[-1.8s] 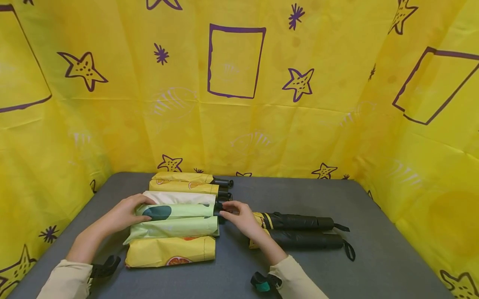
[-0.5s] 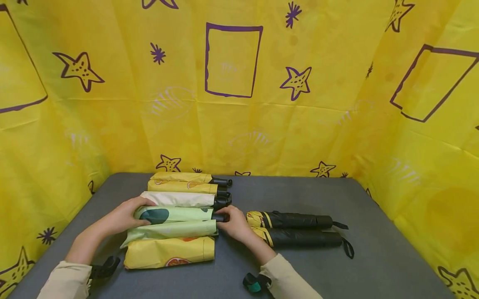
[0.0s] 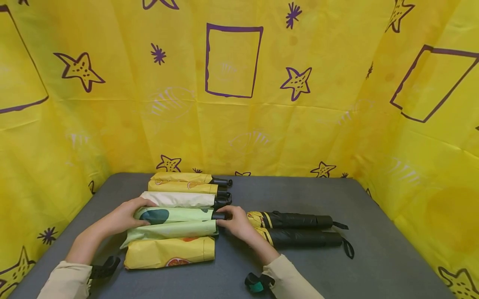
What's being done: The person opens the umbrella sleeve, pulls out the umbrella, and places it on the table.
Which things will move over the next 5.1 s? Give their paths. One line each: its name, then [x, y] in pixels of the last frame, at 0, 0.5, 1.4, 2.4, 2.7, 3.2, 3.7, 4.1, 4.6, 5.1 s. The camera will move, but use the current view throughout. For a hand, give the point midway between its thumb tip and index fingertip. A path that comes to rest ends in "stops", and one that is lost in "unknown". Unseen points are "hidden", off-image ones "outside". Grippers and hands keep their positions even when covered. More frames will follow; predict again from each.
black folded umbrella with yellow trim: [219, 215] [219, 213] [222, 209] [227, 206] [230, 206] [234, 204] [238, 202] [244, 199] [258, 195] [271, 194]
right hand: [212, 220] [213, 216] [224, 210] [241, 202] [247, 201] [254, 196] [263, 193] [273, 189] [291, 185] [309, 184]

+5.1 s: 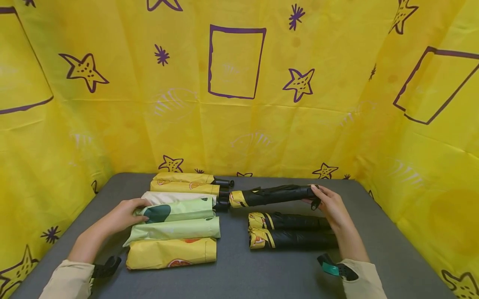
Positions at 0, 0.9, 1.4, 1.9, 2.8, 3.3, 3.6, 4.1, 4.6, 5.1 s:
black folded umbrella with yellow trim: [273, 195] [288, 201] [287, 203] [286, 203] [288, 206] stops
left hand: [146, 217] [146, 217] [146, 217] [146, 216] [146, 218] [147, 217] [148, 215] [149, 206] [147, 199] [146, 197]
right hand: [312, 185] [327, 193] [323, 195] [321, 198] [323, 204] [323, 208] [325, 207] [323, 196] [310, 189] [290, 187]

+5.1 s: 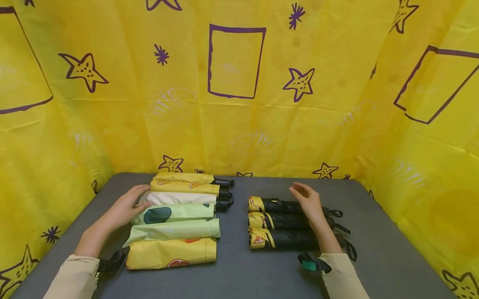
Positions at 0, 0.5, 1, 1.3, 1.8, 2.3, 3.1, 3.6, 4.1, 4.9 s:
right hand: [290, 187] [268, 188] [253, 188] [242, 190] [228, 194] [222, 200] [220, 207] [219, 210] [218, 209] [219, 204]

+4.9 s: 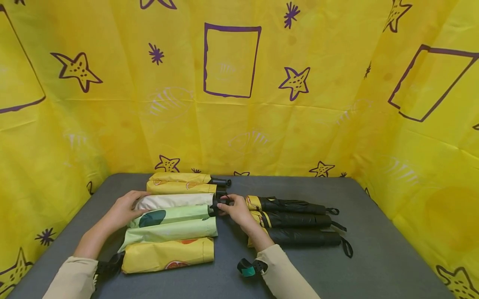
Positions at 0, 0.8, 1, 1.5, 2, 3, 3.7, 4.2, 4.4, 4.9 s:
black folded umbrella with green trim: [218, 200] [218, 200] [218, 201] [218, 199] [220, 199] [226, 197] [230, 195] [234, 194] [235, 194] [240, 193]
right hand: [215, 203] [216, 202] [216, 202] [217, 199] [219, 198] [235, 190] [249, 187] [258, 185] [261, 184] [272, 183]

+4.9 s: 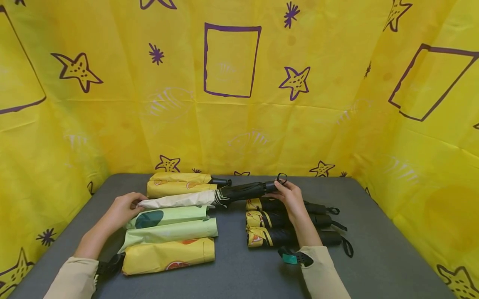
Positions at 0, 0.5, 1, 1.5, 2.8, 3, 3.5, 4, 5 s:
black folded umbrella with green trim: [240, 193] [249, 190] [259, 187] [272, 186] [282, 190] [283, 190] stops
right hand: [272, 182] [284, 180] [295, 179] [307, 179] [318, 185] [319, 185] [320, 186] [322, 187] [320, 192]

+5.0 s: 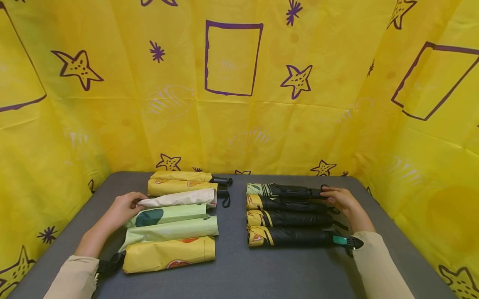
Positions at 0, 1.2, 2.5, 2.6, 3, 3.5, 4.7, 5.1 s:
left hand: [140, 206] [141, 207] [141, 203] [141, 202] [144, 193] [146, 180] [152, 185] [152, 187]
right hand: [321, 191] [323, 197] [325, 191] [325, 191] [322, 185] [309, 178] [264, 176] [251, 178]

